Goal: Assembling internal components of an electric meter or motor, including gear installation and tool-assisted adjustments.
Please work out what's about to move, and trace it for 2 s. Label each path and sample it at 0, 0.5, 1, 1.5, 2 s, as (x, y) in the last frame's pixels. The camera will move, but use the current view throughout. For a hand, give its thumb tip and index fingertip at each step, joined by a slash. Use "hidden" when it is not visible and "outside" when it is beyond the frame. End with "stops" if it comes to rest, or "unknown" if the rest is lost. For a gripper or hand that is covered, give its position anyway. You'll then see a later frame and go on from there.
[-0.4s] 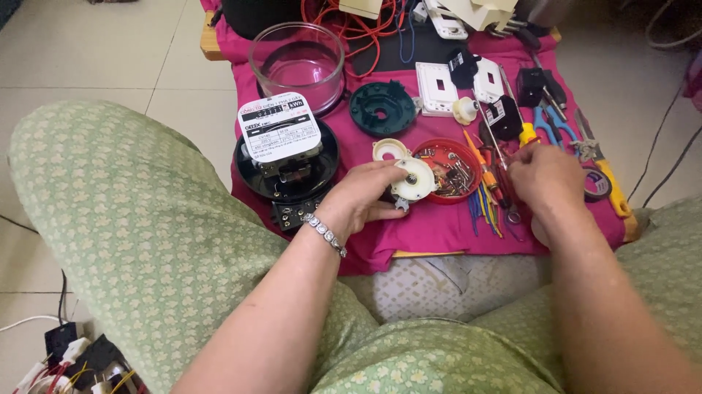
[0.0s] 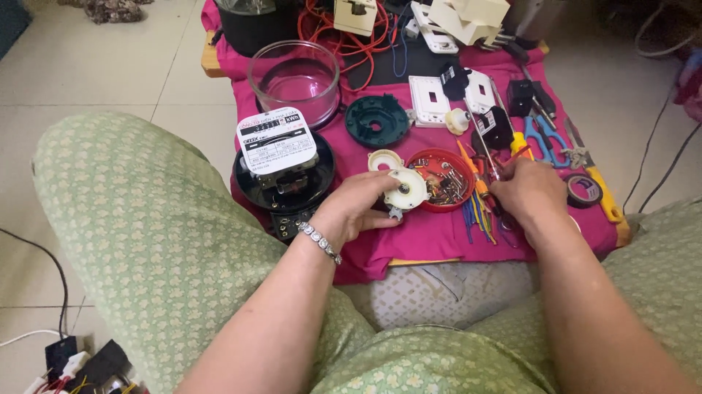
red-handled screwdriver: (494, 171) (491, 170) (503, 164) (563, 105) (540, 117)
left hand: (400, 180)/(394, 170) (400, 181)/(391, 171) (400, 182)/(393, 173) (396, 187)/(399, 184) (395, 185)/(399, 185)
right hand: (496, 188)/(501, 183) (494, 184)/(497, 181) (502, 151)/(490, 137) (562, 109)/(565, 95) (549, 105)/(546, 101)

